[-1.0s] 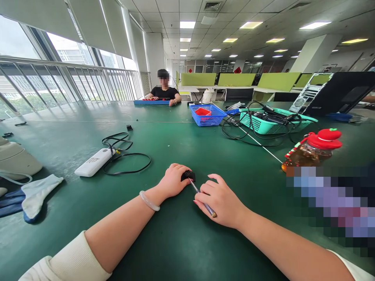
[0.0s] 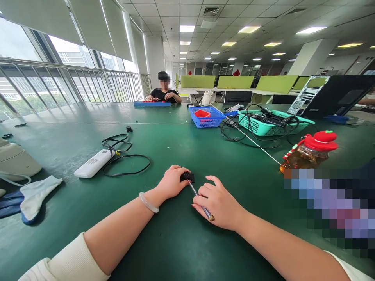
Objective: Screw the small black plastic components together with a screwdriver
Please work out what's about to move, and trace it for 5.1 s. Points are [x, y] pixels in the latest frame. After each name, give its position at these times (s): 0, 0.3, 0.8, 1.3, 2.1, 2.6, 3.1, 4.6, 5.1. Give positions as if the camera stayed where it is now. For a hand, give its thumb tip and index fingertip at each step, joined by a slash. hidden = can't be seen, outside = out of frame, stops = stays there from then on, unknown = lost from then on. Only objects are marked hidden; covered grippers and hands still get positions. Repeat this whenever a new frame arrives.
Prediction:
small clear-handled screwdriver: [201, 201] [201, 201] [202, 200] [200, 202] [205, 192] [215, 179] [212, 183] [213, 192] [217, 186]
black plastic insert with metal contacts: hidden hidden hidden hidden [192, 173] [199, 170] stops
left hand: [188, 182]/[191, 174] [189, 181]/[191, 174] [189, 181]/[191, 173] [188, 181]/[191, 173] [190, 184]/[191, 174] [191, 186]/[194, 170] [192, 188]/[196, 171] [194, 189]/[198, 172] [191, 176]/[194, 166]
right hand: [196, 203]/[201, 207] [196, 202]/[200, 207] [196, 202]/[200, 206] [200, 203]/[197, 204] [199, 192]/[199, 195] [208, 178]/[208, 183] [207, 180]/[206, 186] [206, 189]/[206, 201] [212, 184]/[207, 191]

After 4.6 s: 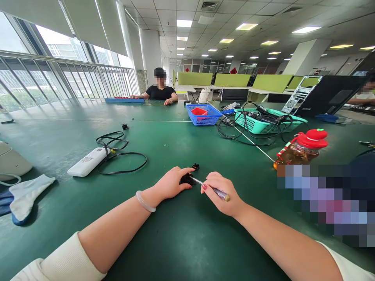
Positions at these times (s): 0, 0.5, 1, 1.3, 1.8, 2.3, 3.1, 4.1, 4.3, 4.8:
small clear-handled screwdriver: [209, 188] [213, 182] [213, 176] [217, 178] [219, 178] [219, 173] [216, 175] stops
black plastic housing block: [187, 180] [187, 176] [187, 177] [187, 177] [187, 179] [192, 181] [103, 198] [99, 198] [99, 199] [103, 195]
black plastic insert with metal contacts: [196, 167] [196, 167] [196, 167] [197, 170] [194, 175] [197, 180] hidden hidden hidden [90, 194]
thin black plastic clip frame: hidden [185, 169] [181, 172] hidden hidden hidden hidden hidden hidden [79, 199]
left hand: [190, 186]/[194, 169] [187, 173]/[191, 163] [181, 171]/[185, 173] [192, 181]/[193, 168] [193, 187]/[196, 167] [199, 185]/[201, 175] [113, 200]/[116, 195] [90, 195]/[101, 190] [95, 196]/[106, 192] [92, 196]/[92, 184]
right hand: [202, 185]/[202, 197] [208, 181]/[203, 187] [205, 172]/[203, 180] [211, 170]/[210, 184] [216, 168]/[212, 182] [217, 166]/[211, 176] [211, 168]/[207, 180] [209, 171]/[206, 182] stops

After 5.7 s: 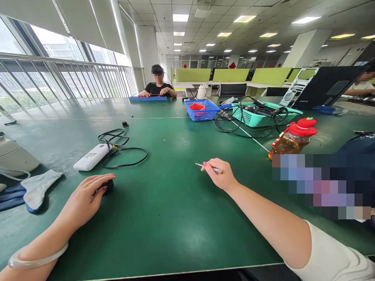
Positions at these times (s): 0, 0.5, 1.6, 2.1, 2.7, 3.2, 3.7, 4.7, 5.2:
small clear-handled screwdriver: [209, 167] [209, 168] [207, 166] [204, 174] [198, 185] [199, 183] [204, 175] [211, 164] [209, 168]
black plastic housing block: [107, 186] [107, 186] [186, 169] stops
left hand: [105, 186]/[114, 177] [106, 186]/[113, 176] [187, 172]/[192, 165] [186, 170]/[186, 162] [186, 171]/[185, 165] [186, 171]/[186, 165] [187, 171]/[186, 165] [189, 173]/[188, 167] [190, 176]/[185, 168]
right hand: [204, 163]/[203, 173] [204, 164]/[202, 174] [203, 165]/[201, 167] [199, 174]/[198, 177] [196, 184]/[198, 190] [194, 183]/[196, 187] [200, 173]/[199, 179] [213, 151]/[207, 163] [207, 156]/[203, 169]

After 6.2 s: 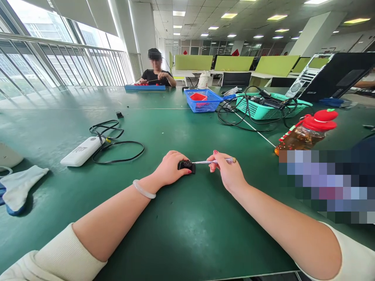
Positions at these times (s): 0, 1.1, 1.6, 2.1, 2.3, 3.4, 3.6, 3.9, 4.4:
small clear-handled screwdriver: [213, 162] [210, 159] [213, 161] [209, 163] [209, 164] [204, 172] [210, 168] [209, 165] [212, 161]
black plastic insert with metal contacts: [187, 164] [189, 166] [198, 176] [204, 176] stops
left hand: [191, 172]/[190, 165] [193, 173]/[190, 165] [191, 170]/[191, 164] [187, 171]/[192, 160] [187, 171]/[192, 160] [191, 173]/[192, 161] [190, 173]/[192, 160] [191, 171]/[192, 160] [192, 166]/[193, 156]
right hand: [213, 150]/[208, 162] [216, 147]/[214, 155] [217, 148]/[216, 157] [209, 159]/[207, 164] [208, 161]/[207, 164] [202, 173]/[200, 175] [208, 167]/[205, 171] [207, 164]/[204, 167] [214, 158]/[210, 161]

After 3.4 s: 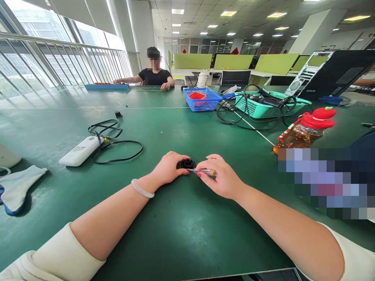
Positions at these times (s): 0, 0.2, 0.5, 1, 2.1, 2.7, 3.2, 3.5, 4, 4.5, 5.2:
small clear-handled screwdriver: [202, 171] [208, 166] [207, 163] [210, 159] [226, 159] [217, 158] stops
black plastic housing block: [187, 165] [187, 165] [187, 165] [187, 162] [186, 164] [186, 163] [193, 172] [187, 177] [120, 177] [112, 181] [104, 181]
black plastic insert with metal contacts: [202, 174] [202, 174] [202, 174] [202, 174] [202, 174] [195, 168] [198, 171] [192, 176] [127, 175] hidden hidden
thin black plastic clip frame: hidden hidden hidden [181, 162] [176, 150] hidden hidden hidden hidden hidden hidden
left hand: [190, 172]/[191, 159] [189, 172]/[190, 159] [189, 170]/[191, 159] [190, 164]/[192, 155] [174, 151]/[178, 147] [187, 163]/[189, 153] [199, 177]/[204, 167] [188, 179]/[194, 177] [127, 180]/[132, 173] [123, 182]/[126, 175] [100, 179]/[104, 170]
right hand: [200, 172]/[199, 174] [206, 166]/[204, 169] [205, 162]/[203, 166] [212, 156]/[208, 160] [228, 149]/[223, 158] [224, 146]/[219, 154] [221, 140]/[219, 152] [222, 139]/[220, 149] [219, 140]/[219, 150] stops

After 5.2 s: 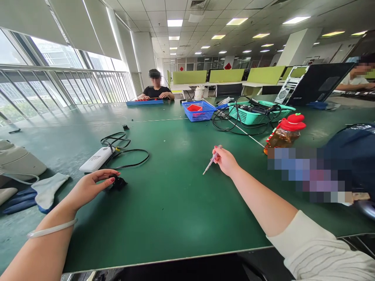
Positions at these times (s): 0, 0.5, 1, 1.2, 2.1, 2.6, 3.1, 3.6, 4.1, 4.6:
left hand: [117, 180]/[118, 174] [122, 179]/[123, 175] [122, 181]/[122, 175] [122, 181]/[122, 175] [124, 181]/[125, 175] [124, 182]/[124, 177] [114, 179]/[118, 174] [116, 183]/[119, 178] [116, 178]/[119, 173] [124, 185]/[128, 180]

